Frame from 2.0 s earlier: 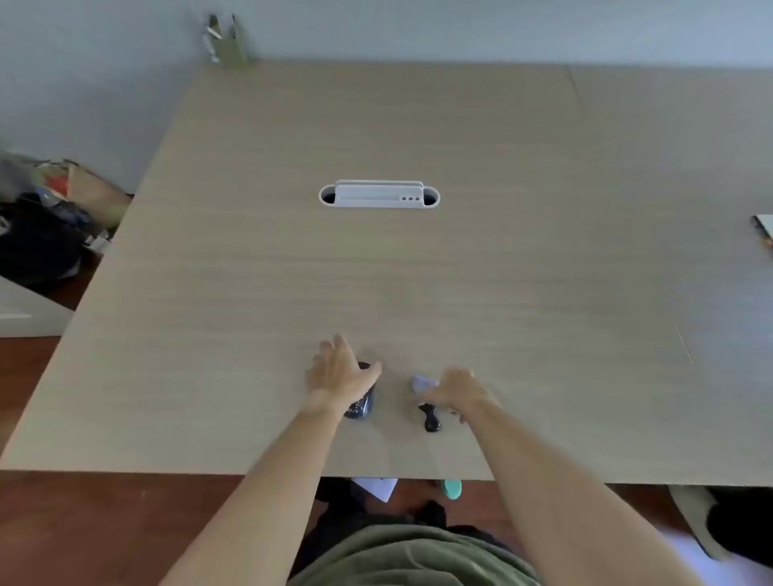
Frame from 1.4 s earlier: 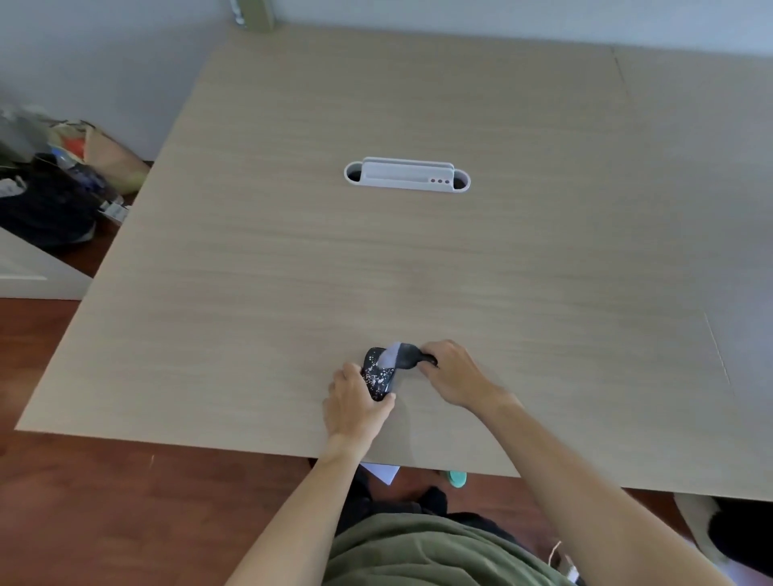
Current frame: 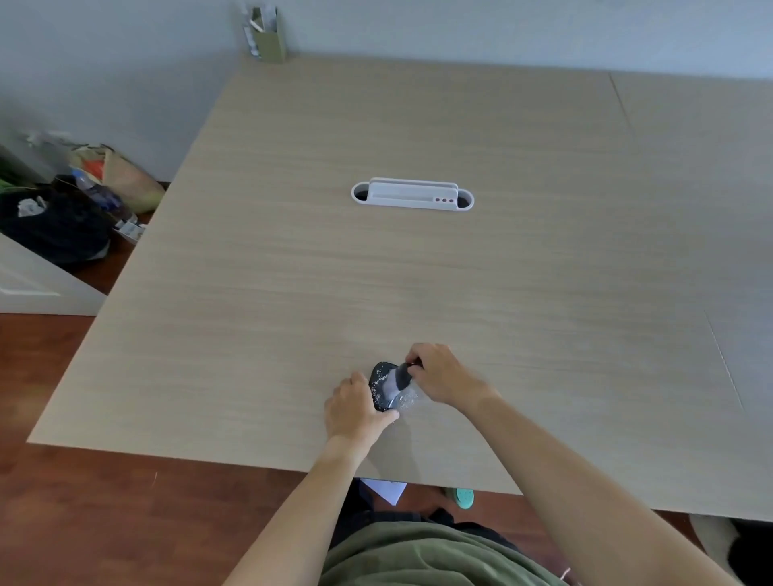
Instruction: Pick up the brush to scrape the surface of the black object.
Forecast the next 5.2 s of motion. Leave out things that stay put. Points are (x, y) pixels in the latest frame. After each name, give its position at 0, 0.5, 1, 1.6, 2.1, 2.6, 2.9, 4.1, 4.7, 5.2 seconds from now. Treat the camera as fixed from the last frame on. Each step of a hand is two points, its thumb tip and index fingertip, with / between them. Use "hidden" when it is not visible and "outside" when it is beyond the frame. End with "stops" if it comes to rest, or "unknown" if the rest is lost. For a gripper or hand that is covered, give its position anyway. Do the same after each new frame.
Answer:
small black brush with white bristles: (402, 376) (416, 364) (407, 356) (412, 370) (422, 358) (406, 365) (419, 370) (416, 389) (397, 391) (388, 390)
left hand: (396, 410)/(363, 388) (393, 415)/(367, 385) (394, 418)/(371, 382) (394, 418)/(372, 383) (393, 417)/(371, 382) (395, 411)/(367, 390) (384, 423)/(379, 361) (359, 393)/(391, 358) (370, 399)/(386, 366) (368, 399)/(379, 373)
right hand: (420, 365)/(411, 367) (435, 357)/(425, 360) (427, 349)/(416, 349) (432, 364)/(420, 365) (440, 352)/(436, 360) (425, 363)/(423, 369) (439, 370)/(440, 380) (434, 390)/(441, 399) (417, 394)/(422, 403) (407, 396)/(412, 403)

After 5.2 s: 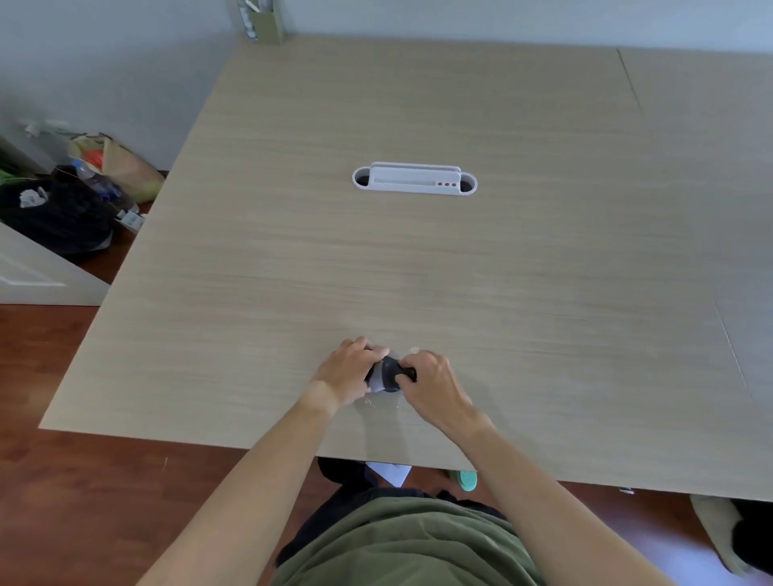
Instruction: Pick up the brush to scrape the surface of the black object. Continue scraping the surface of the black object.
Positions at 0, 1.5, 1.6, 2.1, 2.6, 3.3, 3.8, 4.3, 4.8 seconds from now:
black computer mouse: (376, 375) (385, 372) (382, 373) (389, 375) (388, 368) (389, 370) (390, 368) (387, 366) (383, 366)
small black brush with white bristles: (391, 375) (430, 362) (409, 367) (406, 368) (402, 371) (410, 370) (402, 369) (423, 356) (397, 345)
left hand: (372, 385)/(382, 358) (372, 393)/(378, 353) (370, 392)/(380, 352) (402, 394)/(383, 343) (402, 397)/(382, 344) (399, 403)/(380, 341) (394, 404)/(383, 345) (402, 389)/(372, 345) (396, 394)/(369, 365)
right hand: (410, 380)/(415, 388) (448, 367)/(456, 375) (430, 369)/(438, 377) (425, 372)/(438, 383) (421, 373)/(430, 383) (428, 375)/(438, 380) (424, 375)/(426, 384) (436, 357)/(434, 358) (413, 344)/(410, 344)

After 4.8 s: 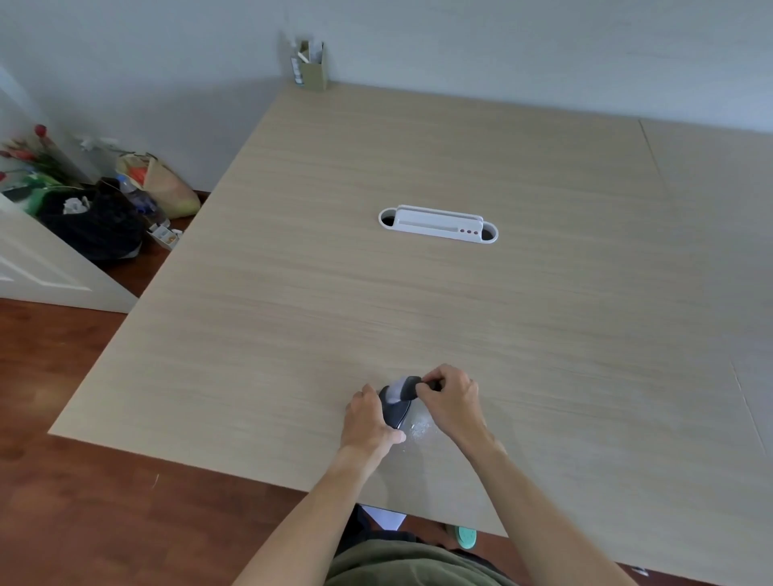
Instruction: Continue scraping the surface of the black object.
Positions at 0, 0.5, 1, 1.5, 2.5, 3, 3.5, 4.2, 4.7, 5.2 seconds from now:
small black brush with white bristles: (411, 388) (394, 403) (425, 388) (401, 399) (427, 386) (402, 385) (426, 387) (418, 385) (417, 390) (410, 405)
left hand: (404, 438)/(379, 405) (405, 439)/(382, 417) (403, 440)/(380, 417) (407, 434)/(386, 394) (404, 440)/(382, 399) (406, 439)/(374, 381) (406, 438)/(374, 381) (407, 438)/(371, 377) (405, 437)/(375, 381) (406, 435)/(379, 387)
right hand: (427, 389)/(423, 388) (410, 403)/(407, 400) (439, 391)/(436, 392) (416, 396)/(415, 395) (438, 386)/(436, 388) (416, 381)/(415, 382) (436, 386)/(434, 387) (430, 384)/(428, 386) (429, 388)/(427, 389) (418, 400)/(419, 401)

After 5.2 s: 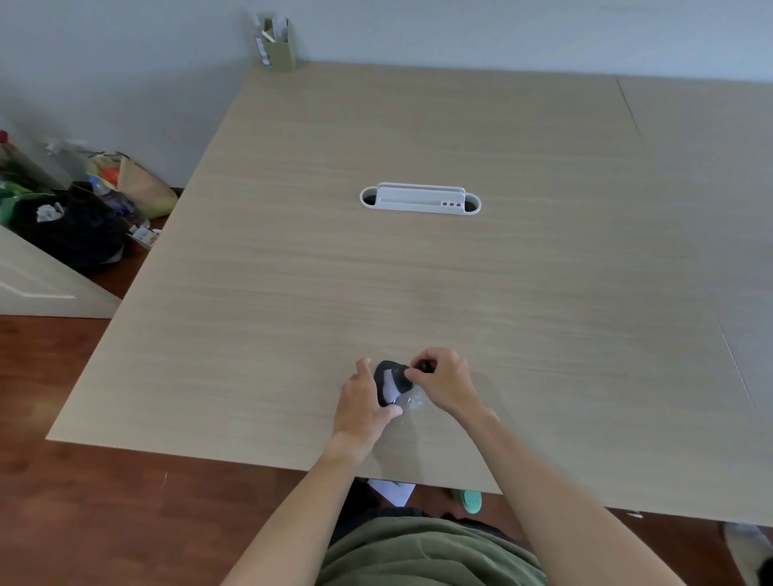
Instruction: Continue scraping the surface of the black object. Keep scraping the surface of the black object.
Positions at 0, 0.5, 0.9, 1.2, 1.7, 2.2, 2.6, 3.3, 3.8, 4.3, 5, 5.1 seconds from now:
small black brush with white bristles: (403, 378) (383, 368) (409, 359) (405, 379) (421, 358) (418, 359) (414, 361) (414, 363) (424, 375) (419, 375) (403, 397) (413, 387)
left hand: (402, 408)/(372, 364) (401, 416)/(361, 365) (398, 415)/(366, 366) (397, 411)/(380, 365) (399, 415)/(381, 365) (405, 414)/(379, 365) (403, 413)/(378, 374) (392, 425)/(376, 372) (378, 416)/(401, 366) stops
right hand: (412, 373)/(413, 373) (390, 363)/(396, 367) (416, 355)/(418, 358) (415, 371)/(416, 373) (428, 354)/(428, 356) (426, 358)/(426, 359) (424, 358)/(424, 359) (423, 362)/(424, 363) (433, 372)/(436, 374) (428, 368)/(430, 371) (412, 393)/(416, 392) (421, 385)/(425, 384)

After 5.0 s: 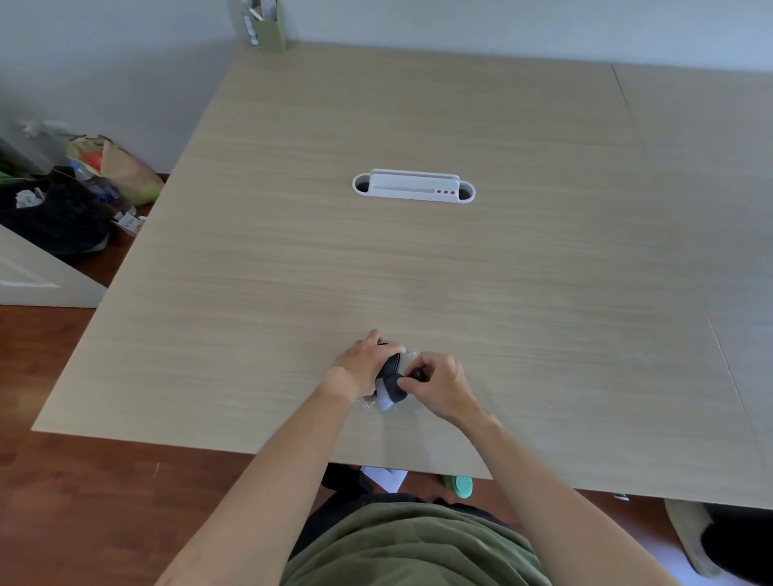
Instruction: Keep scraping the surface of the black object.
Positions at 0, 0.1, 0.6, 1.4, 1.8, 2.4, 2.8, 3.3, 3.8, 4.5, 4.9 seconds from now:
small black brush with white bristles: (396, 385) (406, 375) (417, 354) (413, 340) (410, 338) (389, 345) (401, 349) (413, 337) (389, 344) (409, 351) (405, 352)
left hand: (364, 397)/(399, 354) (366, 403)/(400, 355) (395, 401)/(378, 347) (399, 394)/(371, 355) (398, 396)/(370, 358) (390, 397)/(363, 347) (377, 397)/(361, 338) (378, 402)/(365, 373) (372, 402)/(371, 369) (384, 390)/(378, 359) (385, 386)/(376, 359)
right hand: (405, 381)/(409, 380) (414, 373)/(418, 372) (424, 352)/(427, 353) (421, 339)/(423, 342) (417, 337)/(421, 340) (405, 341)/(401, 344) (415, 344)/(412, 349) (426, 336)/(423, 340) (401, 341)/(398, 343) (423, 343)/(418, 345) (418, 343)/(414, 346)

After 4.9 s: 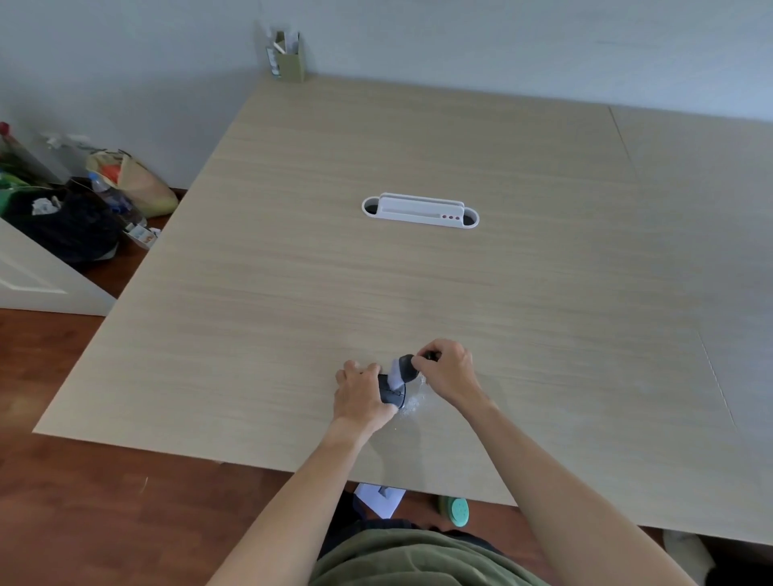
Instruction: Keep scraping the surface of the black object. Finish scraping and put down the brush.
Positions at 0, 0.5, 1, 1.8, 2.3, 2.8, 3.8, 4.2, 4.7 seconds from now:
black computer mouse: (388, 390) (388, 392) (385, 394) (379, 396) (379, 395) (379, 398) (380, 389) (377, 397) (369, 389)
small black brush with white bristles: (408, 369) (399, 373) (393, 370) (397, 372) (393, 356) (387, 368) (399, 361) (415, 377) (402, 382)
left hand: (387, 402)/(379, 375) (392, 400)/(375, 373) (389, 407)/(367, 372) (383, 417)/(364, 371) (382, 417)/(361, 368) (381, 418)/(361, 373) (388, 399)/(364, 373) (360, 407)/(371, 370) (367, 408)/(356, 378)
right hand: (421, 360)/(418, 363) (411, 366)/(410, 369) (408, 364)/(405, 368) (408, 367)/(405, 370) (404, 355)/(402, 357) (400, 365)/(398, 367) (411, 357)/(409, 360) (428, 374)/(425, 379) (417, 376)/(413, 380)

